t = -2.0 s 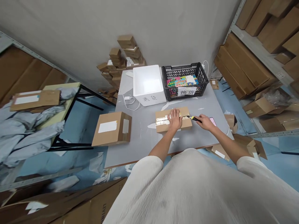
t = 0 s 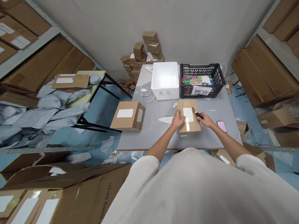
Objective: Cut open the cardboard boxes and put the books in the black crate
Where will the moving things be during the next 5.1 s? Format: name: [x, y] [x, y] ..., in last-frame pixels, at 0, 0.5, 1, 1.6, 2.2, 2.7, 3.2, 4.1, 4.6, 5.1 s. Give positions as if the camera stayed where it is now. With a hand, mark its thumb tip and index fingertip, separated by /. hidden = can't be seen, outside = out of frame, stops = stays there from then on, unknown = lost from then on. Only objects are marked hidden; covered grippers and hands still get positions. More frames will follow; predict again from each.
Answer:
long cardboard box: [189, 116] [186, 117] [184, 115] [182, 119] stops
black and yellow utility knife: [198, 114] [202, 111] [205, 112] [206, 117] [204, 116] [208, 120] [213, 118] [206, 119] [207, 118] [214, 115]
left hand: [183, 117]/[180, 110] [195, 118]/[189, 110] [186, 126]/[193, 114] [191, 130]/[193, 120] [191, 131]/[193, 119] [191, 131]/[193, 120] [192, 119]/[193, 113] [191, 117]/[190, 108] stops
right hand: [197, 117]/[198, 115] [200, 115]/[201, 113] [201, 112]/[202, 112] [205, 119]/[207, 121] [205, 115]/[204, 116] [207, 122]/[210, 124] [211, 118]/[212, 121] [205, 123]/[203, 119] [207, 122]/[205, 118] [213, 118]/[213, 115]

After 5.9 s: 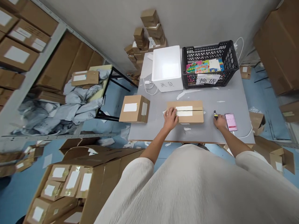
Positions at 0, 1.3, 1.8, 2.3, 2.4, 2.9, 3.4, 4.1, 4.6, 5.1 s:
black and yellow utility knife: [216, 116] [205, 129] stops
left hand: [176, 116]/[177, 110] [175, 116]/[173, 111] [171, 118]/[172, 120] [176, 132]/[184, 120] [176, 131]/[180, 117] [175, 127]/[170, 112] stops
right hand: [214, 118]/[217, 116] [197, 101]/[199, 96] [196, 104]/[199, 96] [191, 108]/[196, 97] [191, 109]/[196, 96] [194, 108]/[197, 96] [214, 107]/[218, 98] [193, 108]/[192, 108] [188, 113]/[186, 113] [185, 115]/[184, 116]

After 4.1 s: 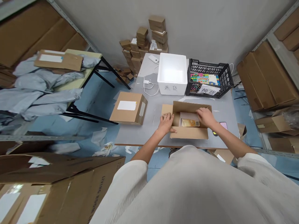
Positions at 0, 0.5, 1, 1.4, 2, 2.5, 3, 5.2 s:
long cardboard box: [191, 120] [193, 120] [194, 122] [193, 121] [187, 121] [181, 120] [178, 121] [171, 105]
small yellow book: [190, 123] [190, 123] [190, 123] [188, 124] [192, 123] [230, 99] [215, 113] [212, 118]
translucent plastic sleeve: [189, 118] [189, 118] [184, 122] [185, 122] [192, 123] [229, 96] [217, 112] [213, 118]
left hand: [176, 132]/[174, 114] [177, 133]/[174, 114] [177, 133]/[174, 115] [177, 133]/[174, 114] [176, 132]/[174, 114] [175, 131]/[173, 115] [173, 131]/[173, 117] [151, 106]/[151, 102]
right hand: [199, 114]/[196, 113] [188, 118]/[186, 118] [184, 120]/[182, 122] [183, 120]/[182, 120] [193, 120]/[191, 121] [241, 105]/[239, 105] [218, 116]/[218, 117] [188, 106]/[187, 107]

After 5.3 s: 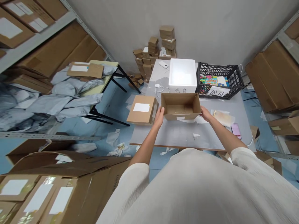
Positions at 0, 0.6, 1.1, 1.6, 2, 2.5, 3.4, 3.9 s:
small yellow book: [222, 118] [222, 118] [222, 117] [220, 117] [219, 117] [217, 119] [214, 122] [221, 117]
translucent plastic sleeve: [223, 118] [223, 118] [222, 116] [220, 116] [218, 117] [214, 117] [211, 119] [210, 119]
left hand: [163, 107]/[162, 105] [184, 106]/[184, 101] [212, 115]/[213, 112] [216, 122]/[217, 120] [215, 126]/[215, 123] [209, 125]/[208, 121] [211, 127]/[210, 123] [211, 127]/[211, 123]
right hand: [198, 106]/[196, 106] [210, 108]/[206, 109] [226, 116]/[225, 117] [223, 124]/[223, 119] [221, 124]/[218, 121] [211, 125]/[207, 124] [219, 123]/[219, 121] [227, 118]/[226, 117]

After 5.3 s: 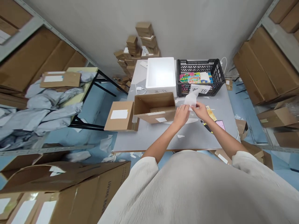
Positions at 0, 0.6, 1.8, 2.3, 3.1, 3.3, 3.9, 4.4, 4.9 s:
small yellow book: [211, 115] [211, 115] [203, 115] [205, 116] [202, 117] [201, 118] [197, 118] [197, 121] [192, 126]
translucent plastic sleeve: [191, 100] [163, 104] [158, 110] stops
left hand: [188, 111]/[190, 106] [157, 106]/[157, 104] [192, 114]/[195, 111] [199, 120]/[200, 117] [202, 121]/[202, 118] [201, 120]/[199, 116] [194, 119]/[193, 117] [190, 120]/[193, 119] [186, 129]/[188, 125]
right hand: [191, 106]/[191, 107] [166, 106]/[162, 102] [202, 109]/[199, 107] [212, 118]/[210, 115] [209, 118]/[208, 115] [209, 117]/[207, 114] [203, 117]/[203, 115] [206, 113]/[204, 115] [199, 126]/[198, 125]

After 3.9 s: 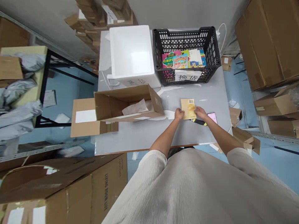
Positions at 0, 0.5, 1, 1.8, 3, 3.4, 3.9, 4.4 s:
small yellow book: [188, 109] [188, 113] [184, 118] [183, 118] [179, 121] [179, 121] [182, 121] [179, 121]
left hand: [184, 112]/[183, 109] [178, 116]/[182, 114] [174, 126]/[177, 121] [178, 130]/[180, 124] unknown
right hand: [194, 111]/[194, 108] [197, 107]/[195, 109] [189, 121]/[188, 119] [188, 124]/[188, 124] [184, 127]/[183, 126] [184, 128]/[184, 125] [185, 126]/[185, 126] [180, 129]/[180, 130]

